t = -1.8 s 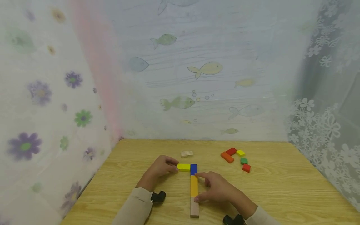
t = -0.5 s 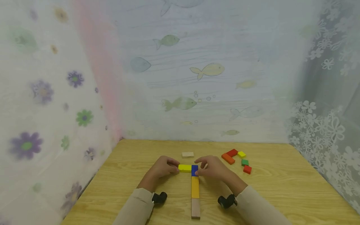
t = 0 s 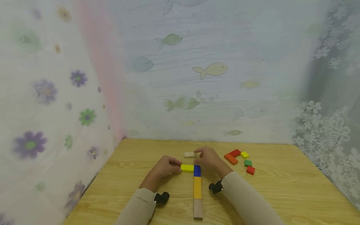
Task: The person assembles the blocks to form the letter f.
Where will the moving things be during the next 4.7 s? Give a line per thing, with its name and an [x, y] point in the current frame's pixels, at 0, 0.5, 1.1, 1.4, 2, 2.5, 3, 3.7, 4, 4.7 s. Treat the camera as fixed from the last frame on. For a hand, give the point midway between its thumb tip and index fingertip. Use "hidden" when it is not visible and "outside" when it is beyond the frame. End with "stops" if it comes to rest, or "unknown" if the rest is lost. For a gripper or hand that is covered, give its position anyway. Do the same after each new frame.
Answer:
light striped wooden block: [190, 154] [190, 154] [191, 154] [192, 154] [201, 157] [207, 159] [209, 164] [210, 169] [209, 169] [208, 169]
right hand: [192, 157] [192, 155] [193, 156] [195, 155] [203, 158] [210, 160] [213, 165] [213, 170] [212, 169] [210, 169]

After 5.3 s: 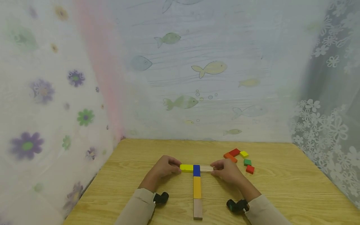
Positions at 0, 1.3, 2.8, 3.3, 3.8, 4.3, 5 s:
right hand: [209, 169] [209, 169] [214, 157] [226, 150] [231, 156] [231, 160] [224, 159]

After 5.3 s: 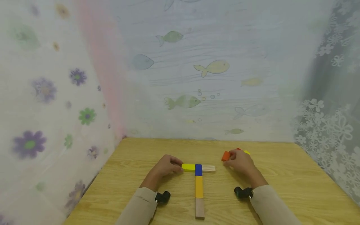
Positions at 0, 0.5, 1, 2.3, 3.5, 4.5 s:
orange rectangular block: [226, 156] [226, 157] [224, 157] [210, 154] [199, 156] [198, 158]
right hand: [224, 158] [223, 158] [225, 158] [209, 154] [199, 156] [198, 158]

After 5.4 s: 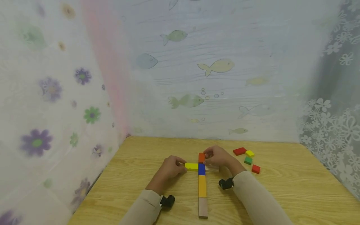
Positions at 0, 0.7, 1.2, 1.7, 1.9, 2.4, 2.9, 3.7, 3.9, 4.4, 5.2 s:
right hand: [202, 158] [202, 158] [201, 158] [201, 158] [201, 157] [211, 152] [229, 145] [237, 152] stops

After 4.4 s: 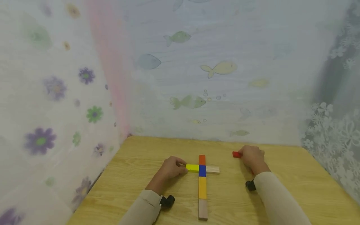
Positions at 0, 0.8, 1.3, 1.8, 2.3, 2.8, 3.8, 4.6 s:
long red block: [238, 154] [238, 154] [233, 150] [223, 148] [217, 149] [212, 150] [207, 152] [207, 153]
right hand: [238, 154] [239, 156] [235, 152] [226, 149] [220, 148] [214, 149] [211, 151] [210, 151]

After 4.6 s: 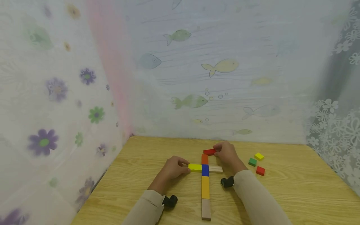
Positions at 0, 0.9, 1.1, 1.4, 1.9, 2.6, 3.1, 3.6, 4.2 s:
right hand: [213, 151] [214, 148] [215, 148] [219, 149] [226, 152] [242, 152] [250, 156] [250, 161] [251, 161]

